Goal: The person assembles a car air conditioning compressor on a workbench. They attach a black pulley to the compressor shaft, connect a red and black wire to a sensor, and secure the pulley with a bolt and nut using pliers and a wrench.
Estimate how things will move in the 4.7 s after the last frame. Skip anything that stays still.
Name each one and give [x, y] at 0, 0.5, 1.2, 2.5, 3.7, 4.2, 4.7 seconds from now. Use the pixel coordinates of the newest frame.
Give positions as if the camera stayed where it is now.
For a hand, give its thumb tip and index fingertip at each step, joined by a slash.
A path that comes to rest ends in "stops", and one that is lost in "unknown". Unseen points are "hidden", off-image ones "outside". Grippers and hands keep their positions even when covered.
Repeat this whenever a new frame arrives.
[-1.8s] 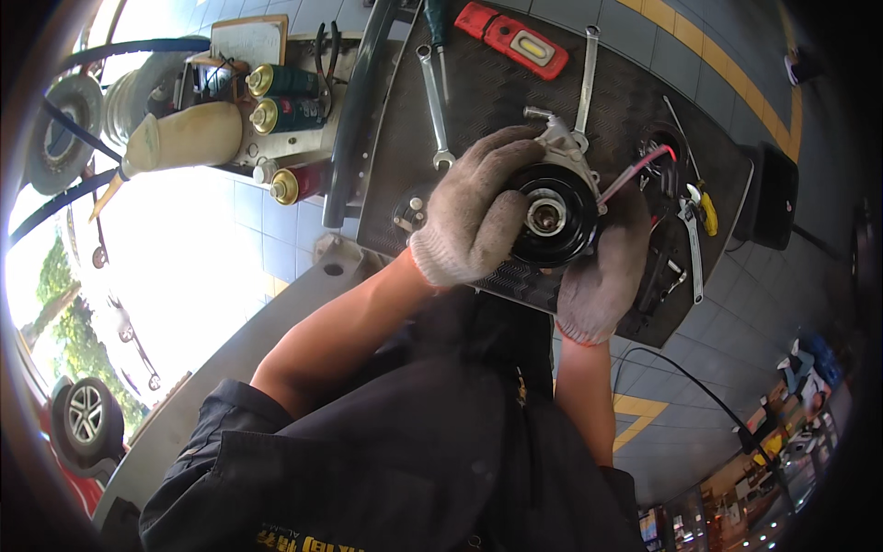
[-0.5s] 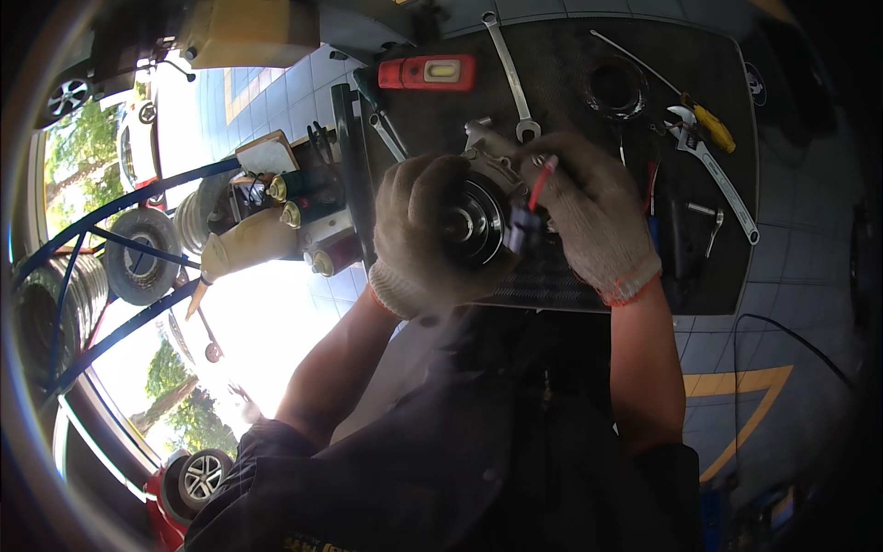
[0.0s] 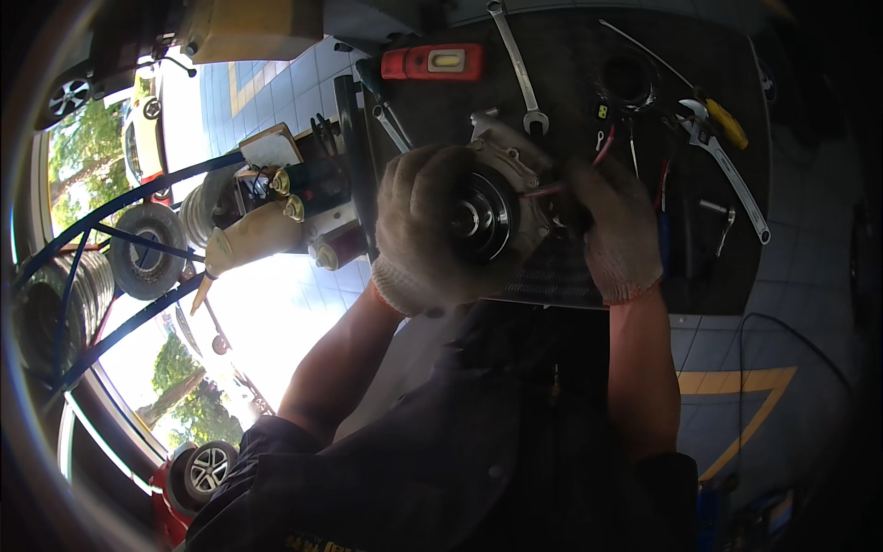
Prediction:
black clutch coil ring with red wire: [469, 217] [471, 215] [484, 217] [496, 213] [479, 65] outside outside
left hand: [508, 228]/[470, 150] [496, 245]/[441, 153] [439, 206]/[455, 162] [455, 248]/[438, 180] [489, 155]/[416, 81] [506, 181]/[437, 97] [501, 182]/[424, 102]
right hand: [576, 161]/[556, 156] [566, 250]/[580, 205] [487, 251]/[444, 160] [531, 275]/[483, 105] [500, 105]/outside outside outside

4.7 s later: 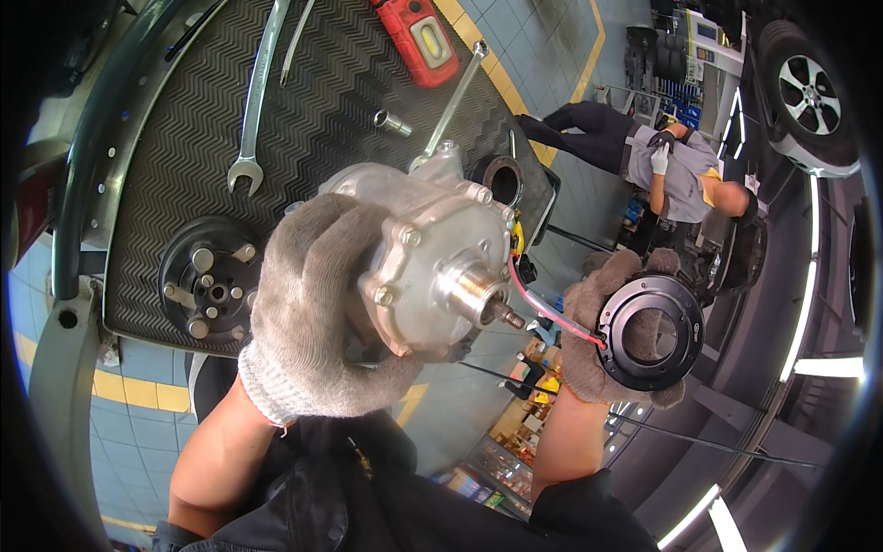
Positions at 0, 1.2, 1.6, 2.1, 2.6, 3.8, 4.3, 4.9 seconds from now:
black clutch coil ring with red wire: [650, 333] [530, 403] [526, 400] [517, 396] [520, 398] [473, 382] [435, 366] [422, 366]
left hand: [389, 347]/[373, 218] [431, 405]/[419, 328] [434, 409]/[431, 341] [435, 400]/[436, 333] [437, 390]/[428, 341] [455, 394]/[517, 336] [414, 391]/[485, 317] [419, 404]/[488, 320]
right hand: [663, 413]/[661, 256] [467, 434]/[588, 328] [455, 418]/[589, 327] [450, 414]/[582, 327] [453, 400]/[579, 321] [477, 377]/[527, 330] [506, 315]/[480, 290] [468, 328]/[455, 294]

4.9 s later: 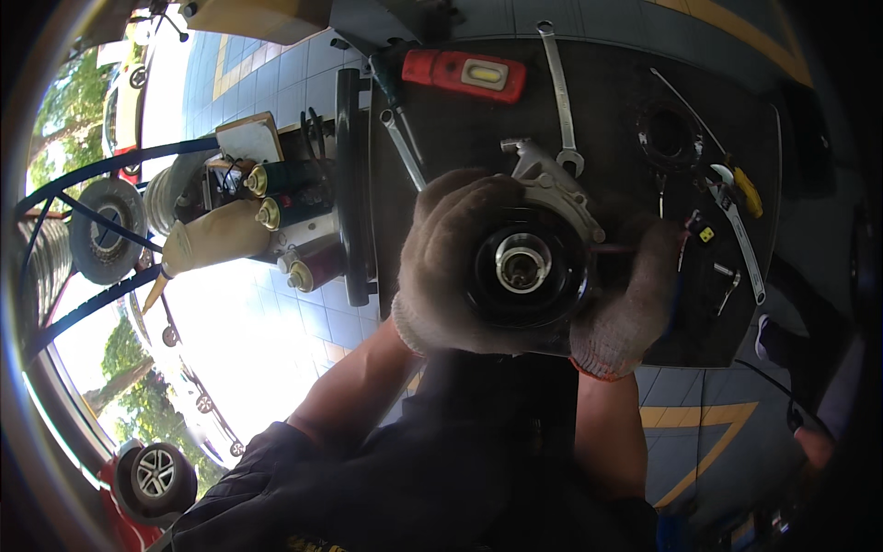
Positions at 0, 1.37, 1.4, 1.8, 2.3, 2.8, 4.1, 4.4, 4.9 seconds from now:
black clutch coil ring with red wire: [526, 266] [534, 274] [535, 274] [563, 293] [666, 300] [599, 288] [584, 288] [549, 290] [533, 287]
left hand: [549, 323]/[506, 183] [535, 284]/[473, 196] [531, 279]/[479, 196] [514, 278]/[493, 222] [525, 275]/[498, 225] [541, 308]/[464, 217] [514, 234]/[486, 211] [513, 240]/[481, 209] [512, 245]/[487, 213]
right hand: [611, 230]/[609, 199] [570, 318]/[524, 184] [572, 320]/[533, 184] [535, 310]/[614, 167] [574, 278]/[755, 134] [556, 268]/[603, 117] [555, 253]/[617, 133] [543, 265]/[570, 149] [522, 260]/[555, 153]

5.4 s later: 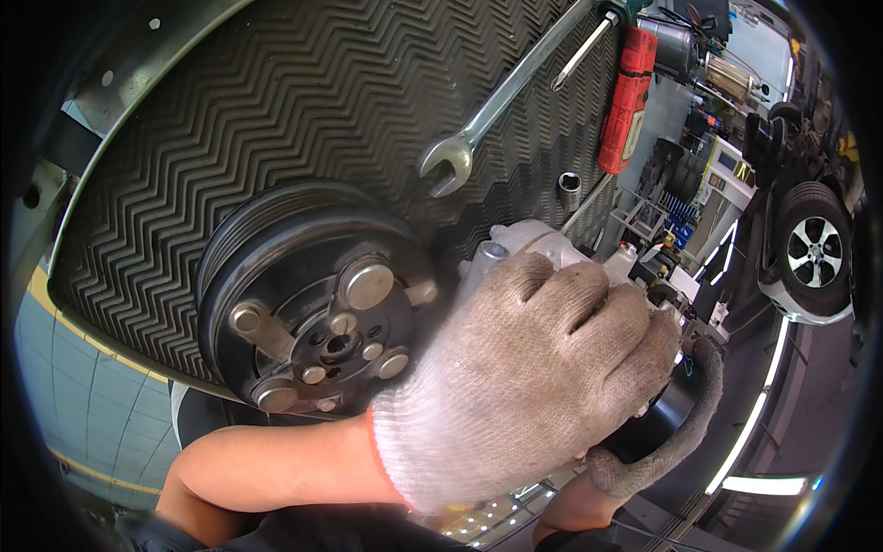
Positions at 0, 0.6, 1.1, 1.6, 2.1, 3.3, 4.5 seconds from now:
black clutch coil ring with red wire: [655, 418] [656, 417] [647, 419] [640, 414] [651, 419] [631, 392] [596, 368]
left hand: [614, 376]/[646, 322] [606, 382]/[643, 324] [605, 385]/[650, 328] [579, 423]/[647, 328] [603, 387]/[641, 337] [606, 407]/[689, 341] [571, 390]/[662, 315]
right hand: [590, 386]/[708, 340] [581, 401]/[699, 334] [569, 421]/[696, 343] [563, 422]/[674, 357] [599, 392]/[685, 345] [638, 375]/[634, 310] [538, 351]/[537, 318]

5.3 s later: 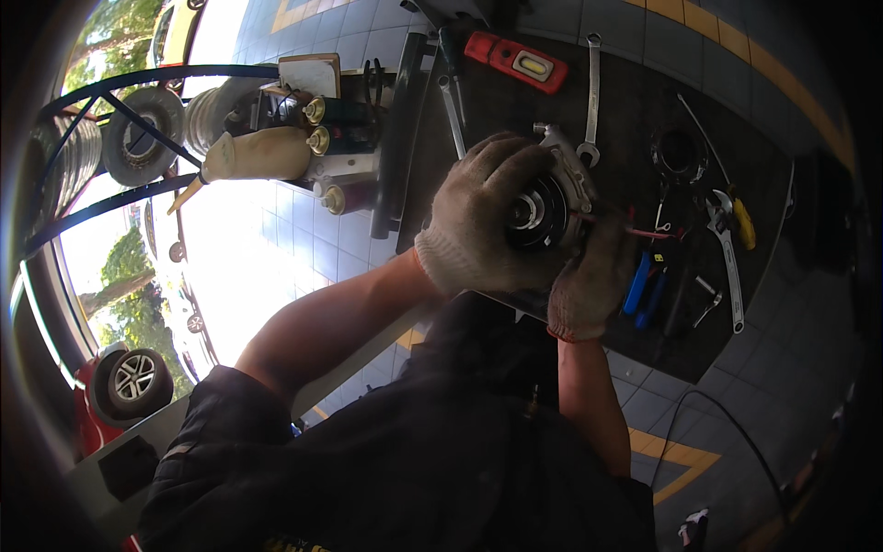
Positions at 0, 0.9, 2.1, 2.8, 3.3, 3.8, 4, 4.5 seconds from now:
red-handled snap ring pliers: [646, 255] [646, 255] [646, 255] [646, 255] [649, 243] [651, 283] [666, 295] [666, 377]
metal snap ring: hidden hidden hidden [339, 166] [277, 174] hidden hidden hidden
left hand: [563, 240]/[552, 155] [522, 180]/[540, 148] [350, 172]/[356, 169] [336, 160]/[335, 157] [271, 172]/[266, 173] [290, 220]/[290, 219] [323, 236]/[329, 225] [437, 261]/[457, 242]
right hand: [583, 223]/[588, 205] [584, 201]/[599, 175] [583, 390]/[597, 373] [551, 402]/[569, 394] [634, 244]/[638, 243] [682, 254]/[672, 253] [713, 258]/[690, 256] [744, 403]/[721, 370]

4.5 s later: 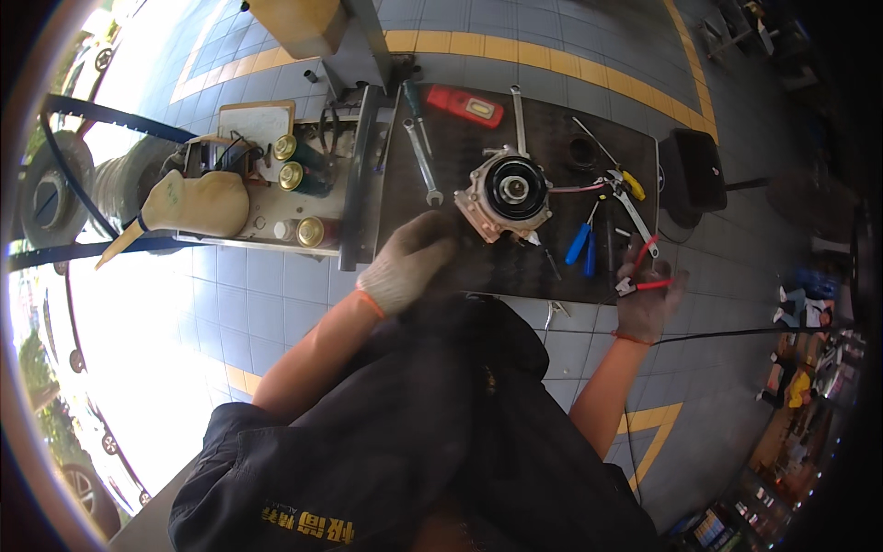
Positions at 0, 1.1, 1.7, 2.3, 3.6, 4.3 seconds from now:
red-handled snap ring pliers: [631, 283] [598, 342] [591, 349] [585, 338] [539, 182] [547, 187]
left hand: [453, 246]/[459, 232] [521, 294]/[526, 274] [526, 299]/[531, 279] [530, 291]/[533, 271] [514, 211]/[488, 162] [506, 243]/[504, 208]
right hand: [689, 269]/[662, 258] [628, 456]/[695, 291] [585, 483]/[686, 311] [603, 474]/[685, 269] [523, 227]/[551, 146] [549, 263]/[563, 135]

